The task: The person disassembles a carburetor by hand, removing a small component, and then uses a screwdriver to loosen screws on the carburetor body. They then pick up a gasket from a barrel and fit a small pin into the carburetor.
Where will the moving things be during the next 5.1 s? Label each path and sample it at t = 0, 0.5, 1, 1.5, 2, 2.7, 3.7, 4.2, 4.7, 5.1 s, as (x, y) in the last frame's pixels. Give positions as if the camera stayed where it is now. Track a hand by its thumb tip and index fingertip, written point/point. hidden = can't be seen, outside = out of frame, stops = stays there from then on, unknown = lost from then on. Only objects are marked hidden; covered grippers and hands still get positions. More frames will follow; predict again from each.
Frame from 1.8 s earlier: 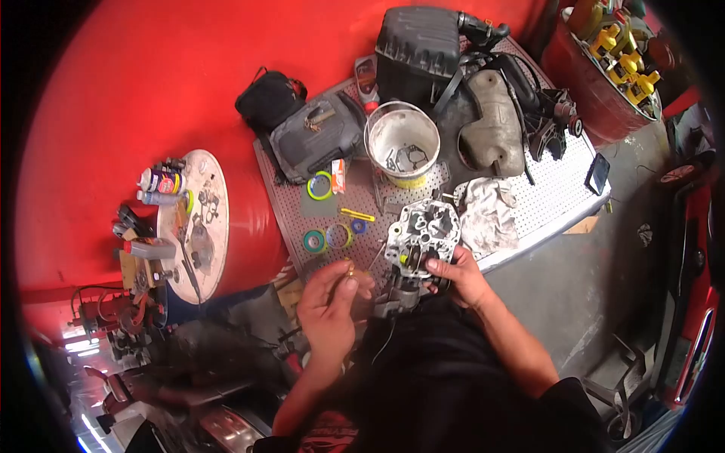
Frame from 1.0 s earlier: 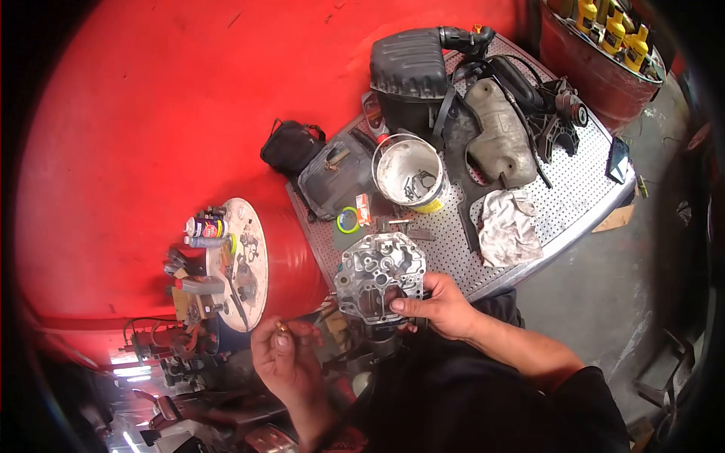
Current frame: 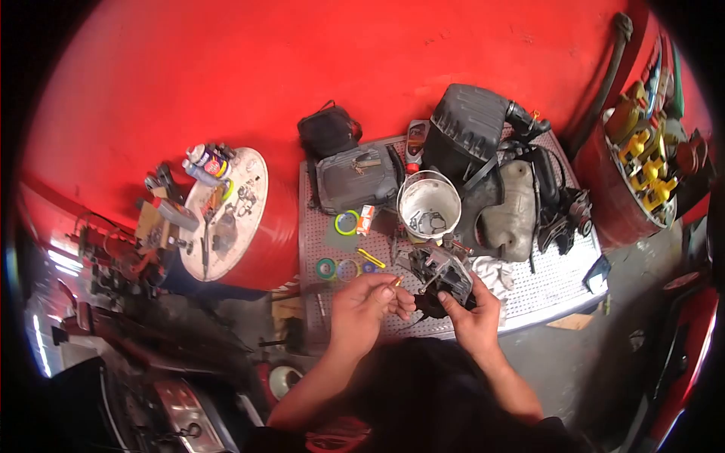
metal carburetor: (442, 280) (452, 271) (474, 255) (452, 250) (435, 258) (432, 272) (436, 291) (430, 299) stops
small brass jet: (398, 283) (411, 270) (397, 267) (377, 258) (375, 254) (385, 266) hidden hidden hidden hidden
left hand: (388, 289)/(395, 279) (402, 273)/(409, 266) (391, 275)/(397, 271) (372, 268)/(379, 260) (368, 262)/(380, 255) (380, 272)/(394, 268) (401, 278)/(410, 278) (402, 282)/(410, 283) stops
right hand: (442, 295)/(459, 272) (451, 285)/(470, 255) (470, 277)/(484, 259) (439, 282)/(453, 257) (425, 282)/(436, 260) (422, 300)/(434, 282) (428, 313)/(441, 292) (426, 316)/(444, 294) stops

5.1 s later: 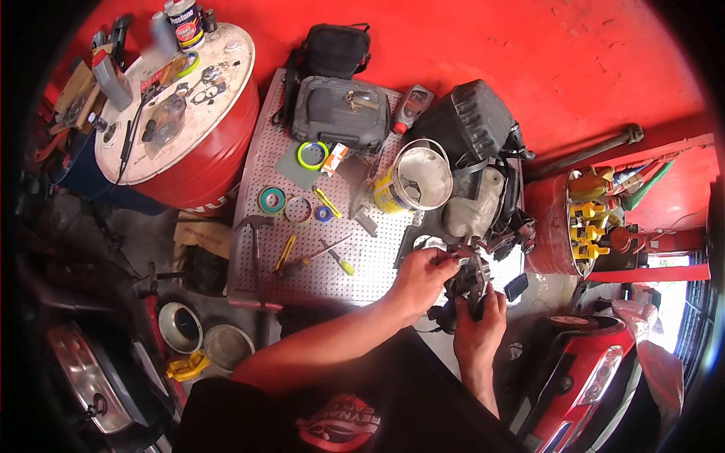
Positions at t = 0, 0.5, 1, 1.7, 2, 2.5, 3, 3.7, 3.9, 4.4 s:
metal carburetor: (468, 285) (468, 274) (481, 269) (469, 265) (464, 260) (458, 263) (475, 272) (481, 281) stops
screwdriver with black and yellow handle: (309, 258) (309, 258) (309, 258) (309, 258) (309, 258) (309, 258) (313, 256) (418, 279) (445, 279) (465, 275)
yellow utility knife: (285, 253) (285, 253) (285, 253) (285, 253) (285, 253) (285, 253) (303, 249) hidden hidden hidden
left hand: (457, 263)/(458, 266) (459, 237)/(457, 240) (482, 237)/(488, 223) (462, 230)/(476, 211) (385, 199)/(378, 158) (291, 279)/(284, 263) (297, 264)/(297, 260) (409, 299)/(414, 272) (443, 306)/(448, 274) (465, 299)/(480, 270)
right hand: (463, 301)/(486, 282) (472, 278)/(474, 271) (487, 277)/(487, 266) (480, 279)/(478, 267) (480, 274)/(478, 262) (470, 279)/(470, 265) (480, 288)/(483, 281) (485, 292)/(487, 281) (484, 290)/(486, 277) (489, 293)/(490, 282)

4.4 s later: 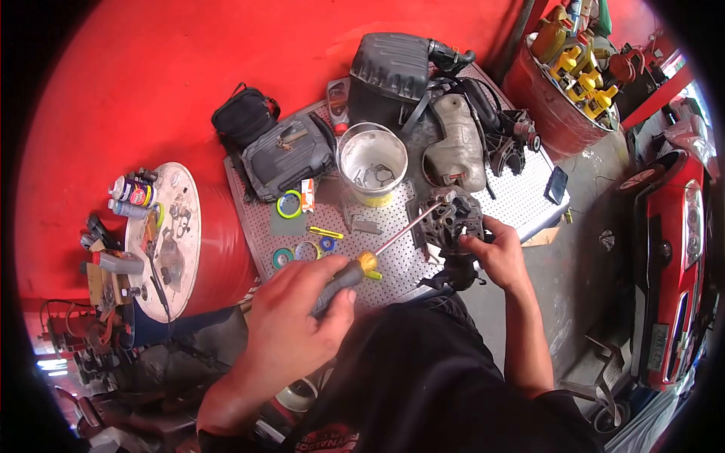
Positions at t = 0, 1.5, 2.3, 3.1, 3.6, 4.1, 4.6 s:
metal carburetor: (453, 229) (448, 227) (443, 224) stops
screwdriver with black and yellow handle: (374, 256) (364, 234) (364, 230) (353, 224) (352, 233) (361, 225) (351, 233)
left hand: (343, 294)/(339, 261) (334, 271)/(343, 242) (334, 261)/(335, 232) (323, 259)/(328, 230) (321, 266)/(319, 227) (320, 255)/(335, 229) (317, 271)/(332, 231)
right hand: (464, 238)/(465, 224) (458, 235)/(458, 220) (454, 232)/(456, 216) (451, 226)/(452, 212) stops

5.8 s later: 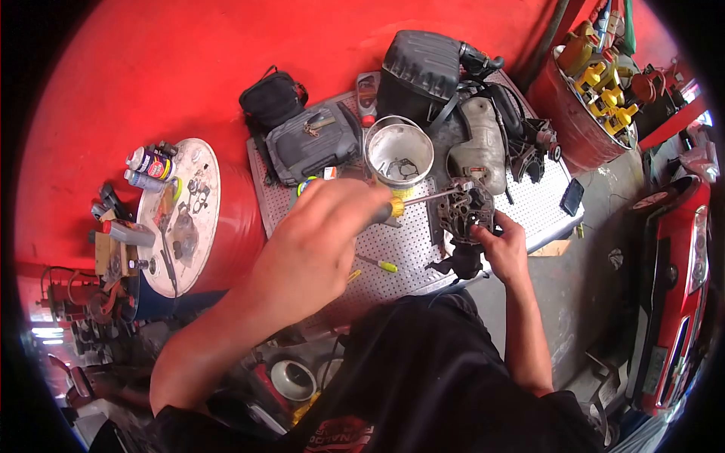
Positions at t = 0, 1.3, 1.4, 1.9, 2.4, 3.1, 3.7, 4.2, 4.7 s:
metal carburetor: (466, 219) (465, 221) (465, 220) (464, 218) (463, 218) (483, 214) (477, 213) (484, 217) (482, 225)
screwdriver with black and yellow handle: (401, 205) (393, 219) (392, 210) (389, 207) (388, 211) (421, 201) (414, 200) (413, 216) (402, 222)
left hand: (354, 235)/(378, 198) (366, 239)/(359, 199) (371, 224)/(361, 189) (360, 226)/(353, 202) (347, 236)/(346, 208) (379, 229)/(383, 181) (391, 224)/(390, 195) (394, 241)/(386, 220) (373, 250)/(369, 228)
right hand: (476, 230)/(478, 214) (476, 232)/(476, 215) (475, 231)/(475, 214) (474, 228)/(475, 211) (470, 228)/(471, 219) (489, 228)/(498, 217) (486, 225)/(487, 218) (493, 232)/(494, 218) (490, 240)/(491, 233)

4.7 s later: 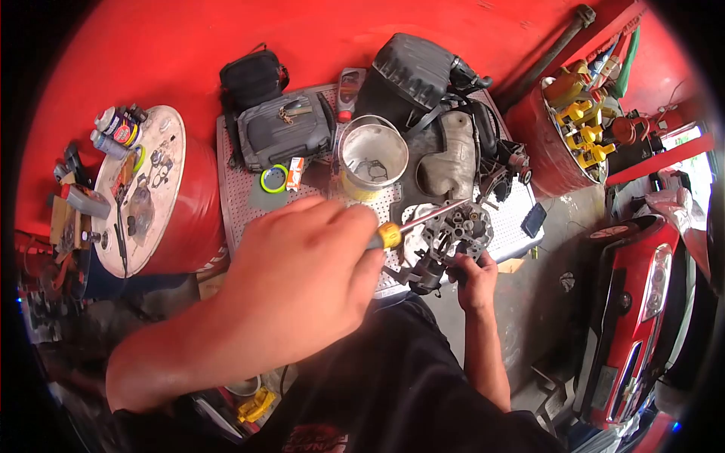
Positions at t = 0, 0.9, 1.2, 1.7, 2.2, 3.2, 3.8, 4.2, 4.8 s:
metal carburetor: (453, 238) (487, 259) (586, 299) (604, 296) (611, 289) (531, 230) (467, 207) (480, 203) (475, 209)
screwdriver with black and yellow handle: (399, 230) (313, 237) (309, 219) (301, 218) (313, 261) (321, 269) (373, 273) (385, 281) (422, 291)
left hand: (364, 256)/(362, 231) (343, 293)/(341, 272) (359, 283)/(361, 265) (349, 282)/(355, 255) outside/(462, 349) (370, 298)/(343, 230) (355, 317)/(340, 280) (367, 319)/(354, 282) (391, 315)/(401, 326)
right hand: (460, 254)/(461, 247) (495, 289)/(516, 245) (597, 323)/(637, 301) (616, 334)/(666, 313) (619, 330)/(671, 309) (545, 267)/(579, 200) (472, 230)/(472, 212) (481, 219)/(487, 200) (478, 222)/(485, 209)

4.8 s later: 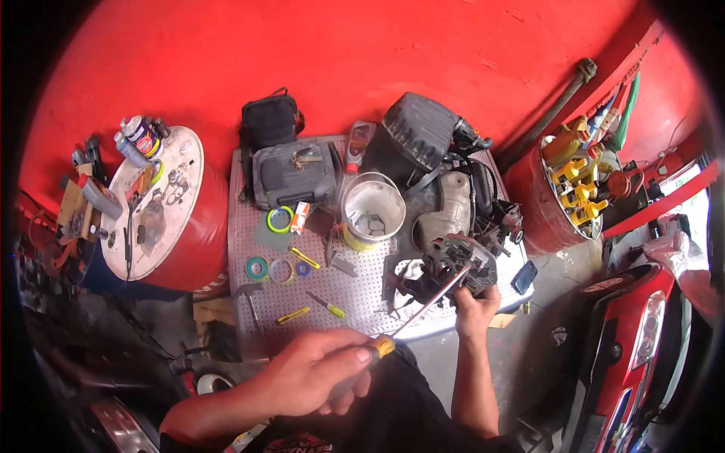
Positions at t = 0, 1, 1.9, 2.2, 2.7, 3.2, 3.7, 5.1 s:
metal carburetor: (455, 270) (469, 265) (475, 269) (472, 267) (489, 266) (431, 385) (346, 407) (122, 330)
screwdriver with black and yellow handle: (393, 336) (411, 340) (419, 323) (414, 324) (359, 316) (304, 323) (297, 320) (269, 318)
left hand: (365, 352)/(374, 363) (383, 352)/(395, 364) (399, 334)/(399, 356) (395, 334)/(399, 355) (337, 327)/(346, 322) (299, 334)/(293, 326) (286, 334)/(278, 318) (255, 330)/(254, 324)
right hand: (457, 282)/(464, 270) (469, 278)/(480, 267) (476, 282)/(488, 267) (469, 288)/(478, 271) (493, 288)/(506, 265) (481, 384)/(471, 404) (441, 425)/outside (144, 372)/(93, 339)

